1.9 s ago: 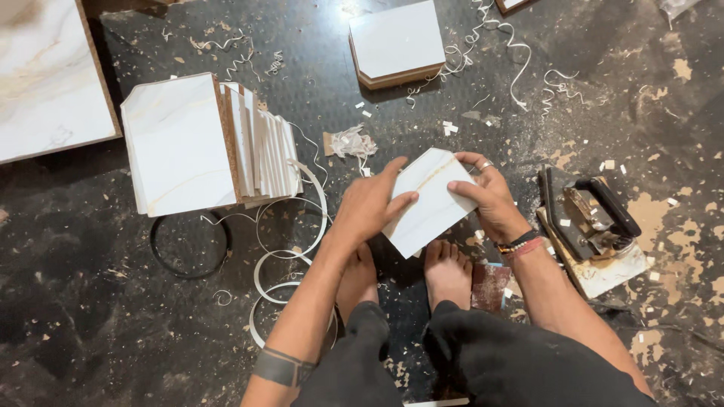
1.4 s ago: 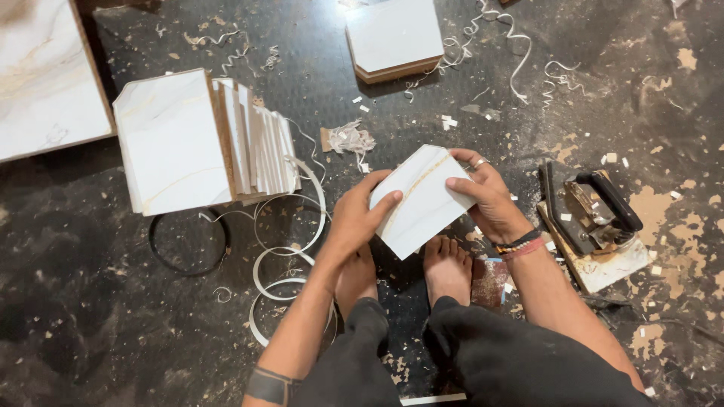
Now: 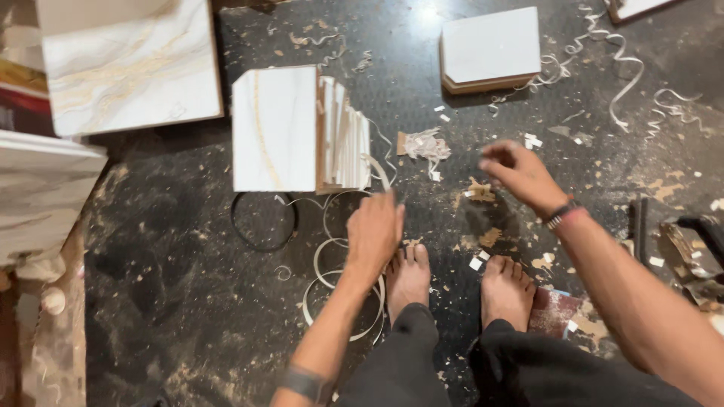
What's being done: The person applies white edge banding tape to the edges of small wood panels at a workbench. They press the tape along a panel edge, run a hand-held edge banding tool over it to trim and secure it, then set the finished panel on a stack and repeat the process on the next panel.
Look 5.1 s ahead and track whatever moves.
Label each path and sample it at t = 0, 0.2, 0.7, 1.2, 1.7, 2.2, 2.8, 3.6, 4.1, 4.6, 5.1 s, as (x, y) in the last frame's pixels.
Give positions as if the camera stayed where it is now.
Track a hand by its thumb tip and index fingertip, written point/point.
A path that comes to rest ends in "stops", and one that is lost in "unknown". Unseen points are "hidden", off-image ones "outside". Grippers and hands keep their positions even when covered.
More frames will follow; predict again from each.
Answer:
small white wood panel: (491, 45) (491, 45) (509, 68) (492, 156) (485, 177) (483, 177) (497, 176) (490, 173) (492, 172) (488, 173) (463, 175)
small white wood panel: hidden hidden (483, 44) (501, 63) stops
white edge banding tape: (339, 251) (344, 247) (340, 257) (323, 282) (401, 258) (277, 258) (269, 216) (265, 216) (264, 218) (264, 215) (256, 217)
black-handled clothes iron: (684, 251) (684, 251) (684, 251) (684, 251) (684, 251) (684, 251) (684, 251) (684, 251) (689, 255) (579, 172) (505, 170)
left hand: (401, 206)/(387, 193) (400, 187)/(383, 188) (391, 203)/(372, 198) (362, 218)/(356, 217) (383, 221)/(377, 227) (423, 227)/(424, 203) (481, 181)/(484, 168) (469, 178)/(467, 165) (468, 179)/(467, 165) (467, 179)/(468, 165) (462, 178)/(460, 163)
right hand: (479, 163)/(480, 151) (493, 120)/(505, 80) (501, 123)/(515, 86) (540, 166)/(537, 153) (526, 184)/(523, 168) (521, 182)/(517, 165) (516, 182)/(519, 163) (627, 190)/(638, 174) (676, 198)/(683, 212) (581, 117)/(587, 135) (508, 116)/(527, 124)

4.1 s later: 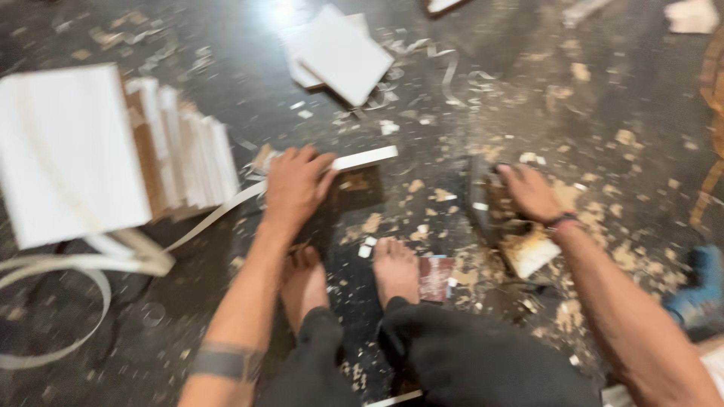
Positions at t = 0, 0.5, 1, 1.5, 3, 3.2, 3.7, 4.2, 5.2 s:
small white wood panel: (353, 163) (350, 164) (331, 168) (310, 175) (305, 178) (308, 176) (300, 178) (328, 171) (341, 166)
white edge banding tape: (96, 266) (96, 263) (84, 268) (80, 267) (92, 266) (90, 266) (88, 268) (86, 267) (140, 247)
black-handled clothes iron: (509, 203) (416, 150) (361, 156) (342, 159) (325, 169) (336, 169) (333, 166) (381, 158) (505, 199)
left hand: (335, 172)/(332, 159) (335, 173)/(332, 159) (330, 173)/(325, 158) (306, 179)/(299, 167) (305, 169)/(296, 173) (305, 169)/(296, 172) (299, 172)/(285, 163) (312, 182)/(308, 175) (314, 179)/(307, 174)
right hand: (495, 160)/(503, 170) (414, 101)/(424, 117) (355, 107)/(374, 113) (332, 124)/(353, 124) (315, 135)/(335, 123) (325, 133)/(344, 119) (317, 138)/(339, 125) (372, 131)/(392, 119) (486, 168)/(501, 159)

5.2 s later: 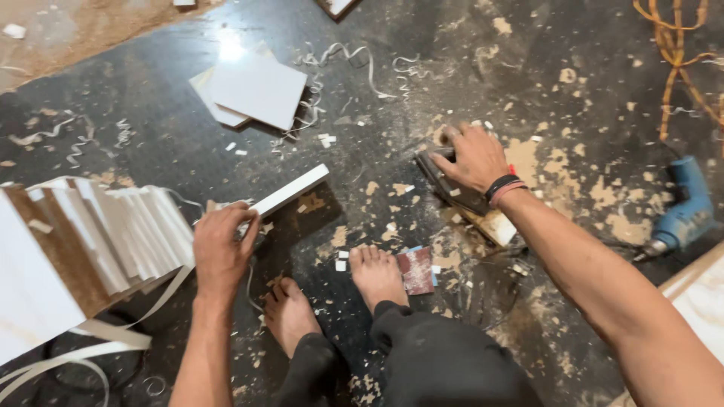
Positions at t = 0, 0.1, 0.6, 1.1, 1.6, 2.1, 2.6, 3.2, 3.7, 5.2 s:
small white wood panel: (283, 194) (284, 195) (295, 186) (292, 190) (292, 196) (286, 200) (297, 192) (298, 197) (309, 188) (313, 190)
white edge banding tape: (96, 339) (85, 351) (71, 349) (60, 359) (61, 359) (66, 352) (66, 352) (76, 349) (72, 354) (79, 355)
left hand: (259, 216)/(251, 213) (257, 215)/(251, 215) (255, 219)/(249, 212) (266, 213)/(262, 208) (268, 216)/(265, 212) (270, 217)/(266, 211) (268, 158)/(261, 146) (270, 169)/(267, 172) (273, 169)/(275, 175) (281, 170)/(285, 179)
right hand: (429, 153)/(442, 138) (386, 160)/(394, 145) (229, 187)/(260, 188) (285, 122)/(291, 148) (304, 166)/(309, 165) (265, 158)/(303, 171) (275, 134)/(300, 155) (268, 159)/(297, 167) (320, 94)/(308, 134) (311, 143)/(324, 150)

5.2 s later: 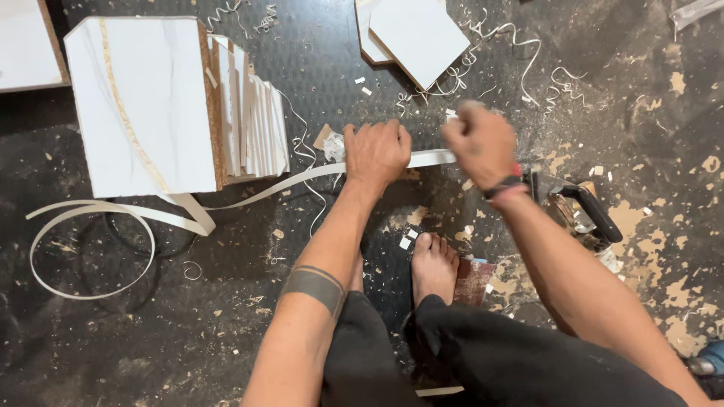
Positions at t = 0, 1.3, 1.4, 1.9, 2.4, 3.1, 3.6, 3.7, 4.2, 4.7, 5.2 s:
small white wood panel: (419, 161) (383, 157) (395, 150) (445, 151) (442, 143) (443, 143) (434, 141) (435, 143) (434, 143) (433, 137) (432, 143)
white edge banding tape: (153, 214) (141, 213) (142, 213) (157, 213) (172, 210) (161, 213) (146, 217) stops
black-handled clothes iron: (577, 215) (577, 215) (577, 215) (577, 215) (569, 223) (550, 210) (513, 170) (515, 171) (507, 161) (504, 146) (502, 144)
left hand: (401, 127)/(395, 137) (371, 164)/(367, 145) (390, 164)/(385, 143) (436, 160)/(433, 142) (427, 150)/(422, 136) (428, 148)/(427, 134) (420, 145)/(413, 138) (420, 147)/(413, 140) (421, 147)/(416, 142) (422, 143)/(415, 137) (419, 150)/(417, 143)
right hand: (448, 114)/(455, 127) (398, 163)/(390, 142) (418, 155)/(414, 132) (460, 158)/(455, 141) (553, 170)/(549, 181) (553, 179)/(557, 177) (548, 112)/(536, 142) (548, 114)/(536, 143) (549, 101)/(530, 132) (543, 78)/(531, 114) (517, 85)/(518, 107)

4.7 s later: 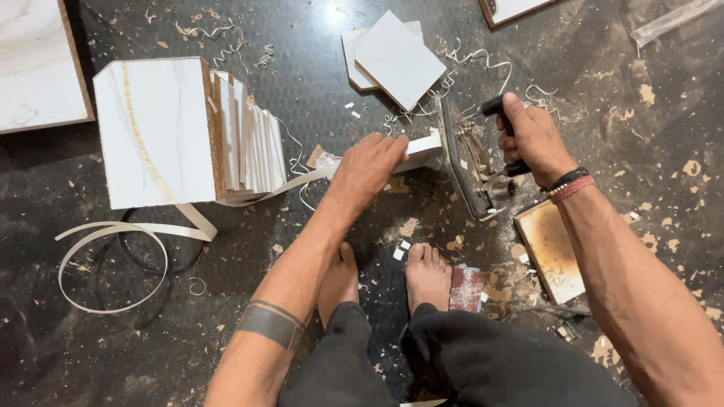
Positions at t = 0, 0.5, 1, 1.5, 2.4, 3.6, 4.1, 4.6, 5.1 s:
small white wood panel: (415, 151) (414, 157) (394, 162) (383, 165) (367, 187) (410, 162) (415, 161) (416, 161) (412, 165)
black-handled clothes iron: (478, 156) (472, 153) (434, 159) (422, 162) (414, 162) (479, 153) (485, 154) (544, 215) (554, 216)
left hand: (405, 158)/(399, 152) (403, 163)/(401, 158) (395, 169)/(389, 151) (381, 159)/(375, 160) (362, 182)/(364, 175) (385, 176)/(393, 155) stops
right hand: (511, 94)/(505, 127) (484, 101)/(490, 120) (422, 110)/(454, 113) (412, 111)/(442, 114) (402, 112)/(431, 112) (500, 96)/(502, 119) (506, 106)/(509, 132) (536, 185)/(540, 191) (548, 165)/(560, 169)

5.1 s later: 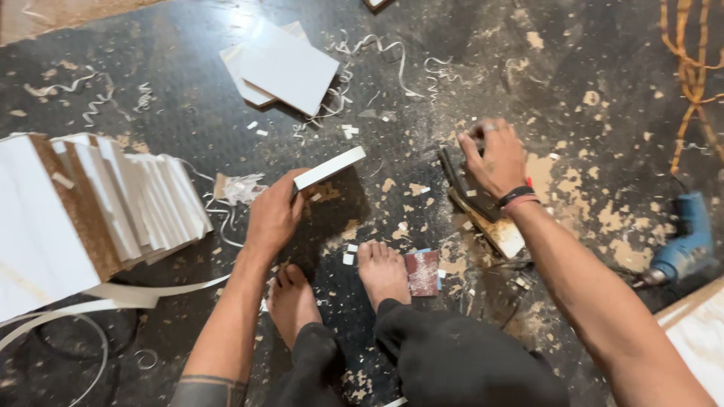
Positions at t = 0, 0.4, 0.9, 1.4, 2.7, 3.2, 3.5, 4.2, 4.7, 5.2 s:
small white wood panel: (329, 170) (326, 169) (335, 168) (322, 171) (335, 164) (344, 162) (326, 166) (343, 156) (314, 170) (349, 160)
right hand: (458, 133)/(471, 134) (331, 83)/(305, 120) (259, 142)/(282, 118) (288, 131)/(280, 114) (331, 101)/(333, 115) (246, 169)/(259, 139) (309, 143)/(305, 100) (258, 174)/(253, 128) (290, 158)/(284, 109) (254, 177)/(254, 144)

